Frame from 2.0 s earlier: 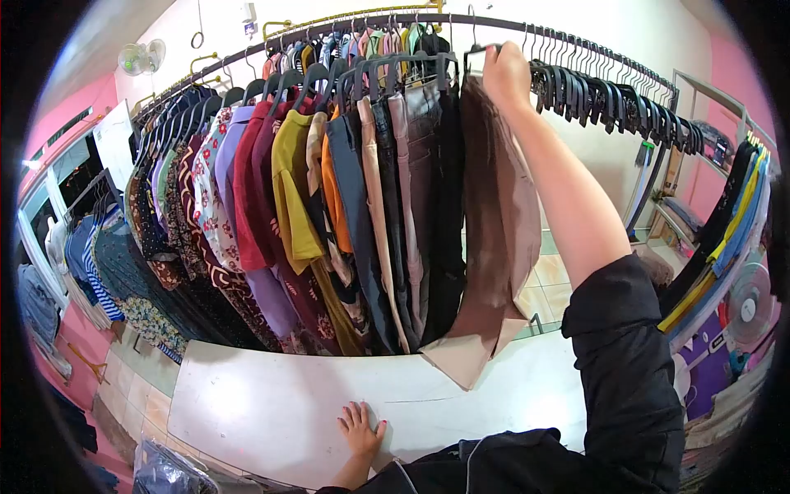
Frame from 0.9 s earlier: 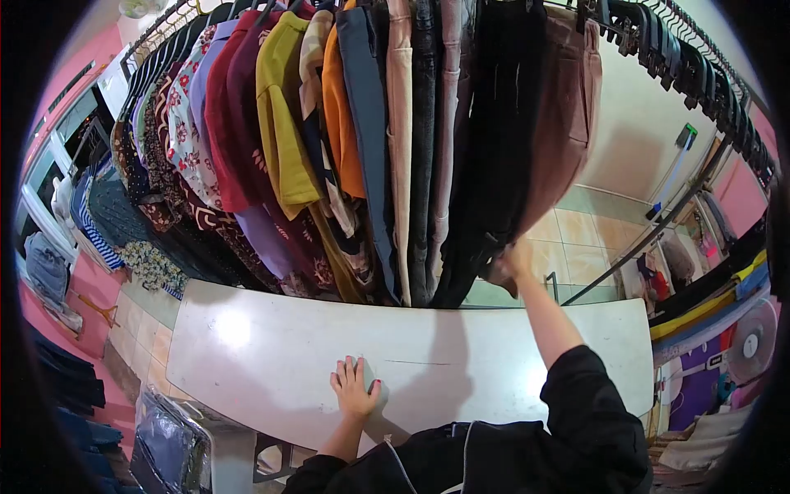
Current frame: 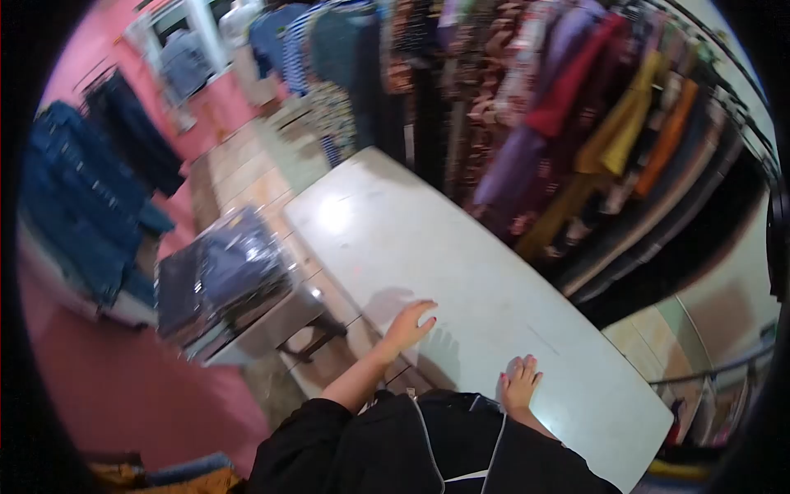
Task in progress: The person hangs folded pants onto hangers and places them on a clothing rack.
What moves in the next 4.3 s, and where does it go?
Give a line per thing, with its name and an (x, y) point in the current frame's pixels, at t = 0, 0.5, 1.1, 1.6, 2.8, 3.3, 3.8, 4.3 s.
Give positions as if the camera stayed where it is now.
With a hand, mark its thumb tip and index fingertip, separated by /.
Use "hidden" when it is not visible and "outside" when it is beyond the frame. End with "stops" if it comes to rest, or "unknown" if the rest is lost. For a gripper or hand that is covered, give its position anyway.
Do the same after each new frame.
blue jeans: (237, 257) (235, 253) (241, 240) (482, 313) (526, 359) (576, 415) (583, 418) (583, 418)
clear plastic bag: (237, 253) (237, 251) (243, 237) (482, 302) (519, 349) (495, 349) (516, 355) (506, 425)
left hand: (433, 321)/(434, 307) (242, 296)/(231, 266) (233, 264)/(234, 258) (421, 321)/(443, 323) (473, 336)/(465, 337) (457, 317)/(448, 319) (510, 350)/(515, 339) (499, 431)/(514, 429)
right hand: (502, 378)/(519, 360) (447, 334)/(459, 311) (448, 335)/(460, 311) (528, 358)/(524, 351) (566, 387)/(561, 387) (609, 448)/(610, 451) (541, 413)/(546, 401) (527, 474)/(525, 469)

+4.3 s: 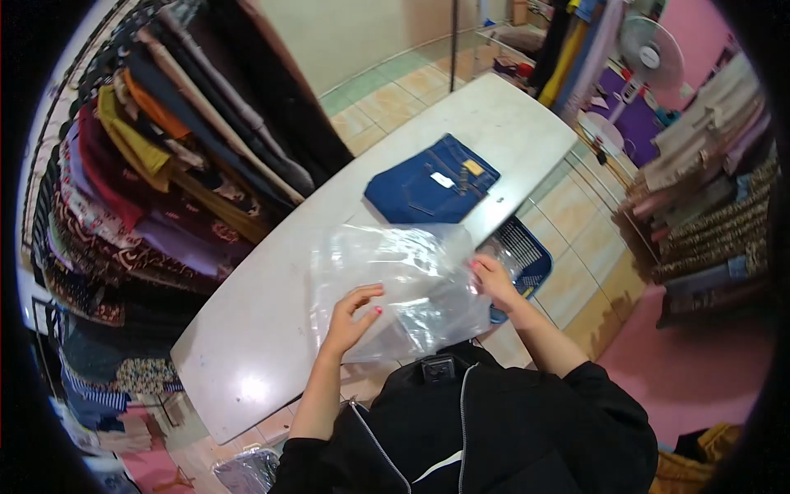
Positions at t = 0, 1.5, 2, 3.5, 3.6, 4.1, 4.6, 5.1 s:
blue jeans: (432, 185) (432, 185) (432, 185) (252, 135) (228, 125) (233, 114) (367, 243) (359, 234)
clear plastic bag: (397, 290) (500, 269) (500, 269) hidden hidden hidden hidden hidden
left hand: (379, 312)/(383, 294) (405, 268)/(387, 245) (404, 270)/(385, 247) (120, 162)/(119, 154) (87, 167)/(85, 157) (67, 199)/(68, 192) (326, 278)/(300, 270) (324, 281)/(298, 274)
right hand: (472, 263)/(466, 265) (537, 271)/(539, 273) (503, 194)/(508, 190) outside outside outside (406, 173)/(399, 153) outside

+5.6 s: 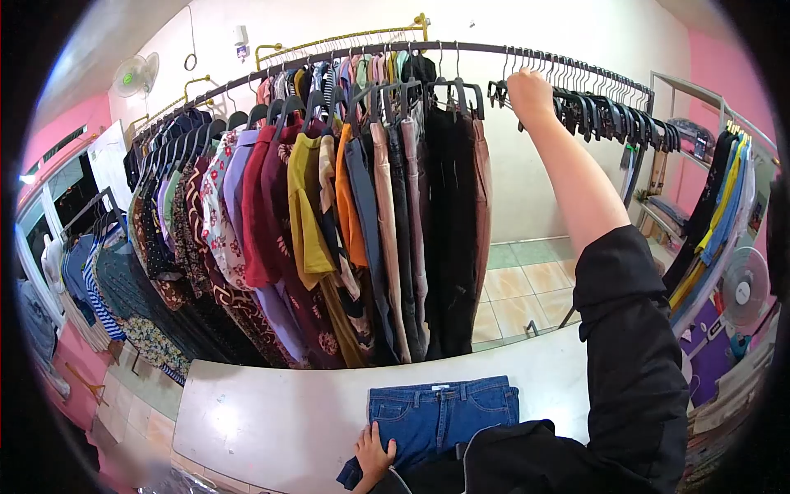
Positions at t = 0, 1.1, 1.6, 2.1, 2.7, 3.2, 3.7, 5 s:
blue jeans: (442, 417) (442, 417) (442, 417) (442, 417) (444, 434) (441, 434) (438, 432) (445, 435)
black clip hanger: (506, 91) (505, 83) (493, 70) (561, 220) (489, 396) (474, 407) (477, 398) (453, 365)
left hand: (393, 441)/(373, 425) (393, 441)/(374, 424) (394, 441)/(375, 424) (393, 441)/(375, 423) (399, 397)/(394, 390) (391, 410)/(380, 395) (385, 389)/(385, 387) (404, 404)/(403, 402)
right hand: (519, 87)/(520, 86) (519, 83)/(522, 78) (525, 67)/(532, 63) (619, 270)/(620, 268) (543, 398)/(541, 398) (460, 413)/(458, 401) (429, 404)/(433, 391) (439, 424)/(440, 410)

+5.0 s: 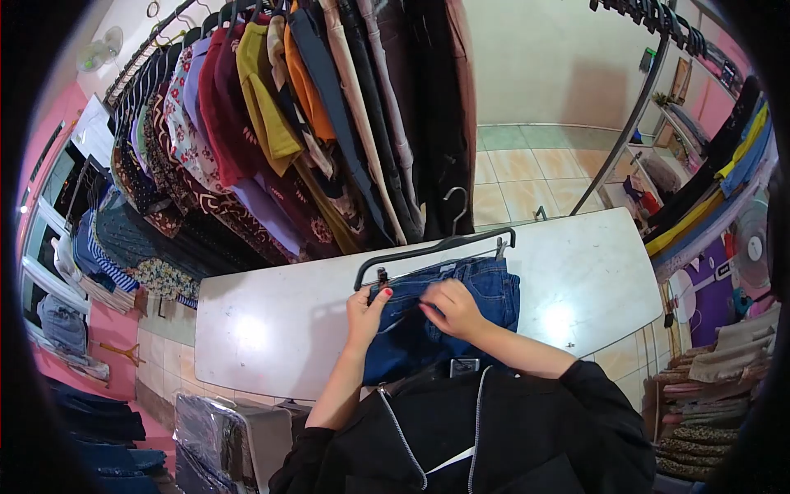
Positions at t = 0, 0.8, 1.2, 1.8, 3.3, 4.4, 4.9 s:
blue jeans: (438, 327) (420, 325) (428, 326) (423, 336) (439, 337) (427, 345) (435, 331)
black clip hanger: (441, 246) (398, 243) (422, 264) (418, 282) (381, 280) (379, 294) (442, 262)
left hand: (388, 291)/(388, 290) (334, 306)/(336, 305) (356, 314)/(355, 303) (315, 298)/(352, 320) (451, 262)/(445, 253) (453, 296)/(452, 279) (361, 314)/(358, 298)
right hand: (424, 315)/(424, 299) (489, 292)/(492, 280) (495, 286)/(503, 277) (493, 292)/(500, 282) (474, 309)/(476, 299) (457, 303)/(461, 289) (513, 278)/(524, 257)

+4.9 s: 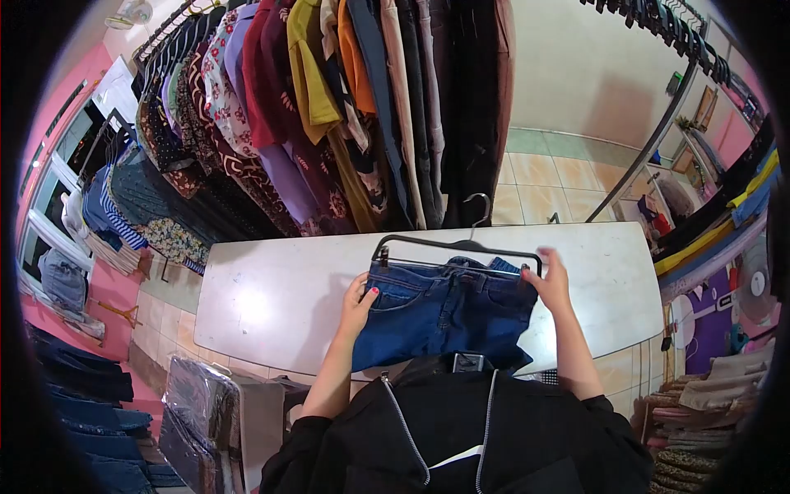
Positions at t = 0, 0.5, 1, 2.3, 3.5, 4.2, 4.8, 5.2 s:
blue jeans: (447, 315) (453, 320) (445, 320) (440, 311) (661, 124) (589, 164) (526, 97) (526, 101)
black clip hanger: (463, 246) (481, 249) (492, 253) (456, 239) hidden outside outside outside
left hand: (377, 289)/(375, 273) (411, 306)/(407, 295) (389, 286)/(383, 285) (376, 265)/(376, 257) (483, 247)/(480, 236) (496, 232)/(485, 203) (388, 290)/(371, 277) (387, 290)/(373, 276)
right hand: (529, 270)/(541, 251) (430, 278)/(419, 266) (432, 261)/(441, 250) (501, 251)/(507, 239) unknown

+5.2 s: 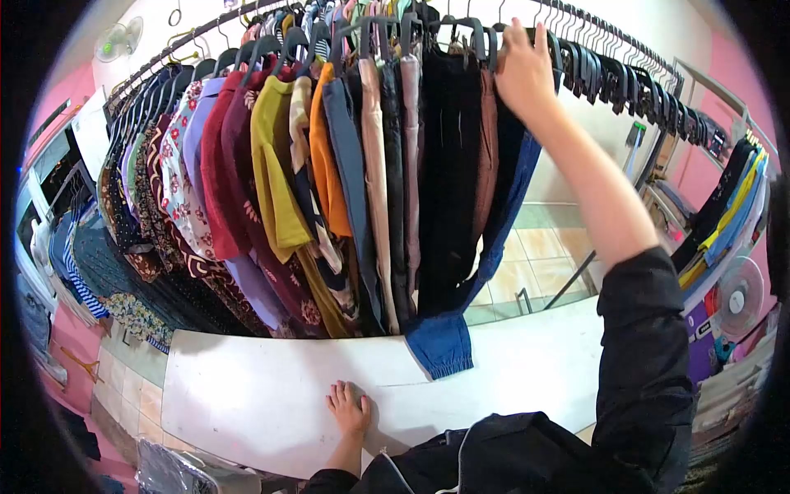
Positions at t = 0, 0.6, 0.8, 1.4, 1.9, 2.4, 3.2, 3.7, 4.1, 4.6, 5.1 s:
blue jeans: (506, 204) (527, 209) (535, 199) (508, 189) (483, 200) (483, 202) (470, 201) (479, 214) (473, 284) hidden hidden
black clip hanger: (525, 35) (523, 35) (523, 35) (521, 36) (521, 36) (508, 31) (463, 22) (471, 24) (471, 24) hidden hidden
left hand: (364, 399)/(347, 385) (364, 398)/(350, 384) (364, 399)/(350, 385) (365, 399)/(351, 386) (364, 400)/(349, 387) (365, 400)/(349, 386) (364, 399)/(348, 386) (366, 401)/(349, 386) (329, 423)/(331, 418) outside unknown
right hand: (506, 63)/(507, 52) (523, 279)/(527, 269) (484, 326)/(485, 306) (474, 315)/(487, 282) (483, 300)/(479, 294) (501, 33)/(525, 29) (470, 24)/(475, 17) (483, 87)/(505, 61) (446, 235)/(457, 192) (294, 467)/(283, 445) (295, 470)/(273, 443)

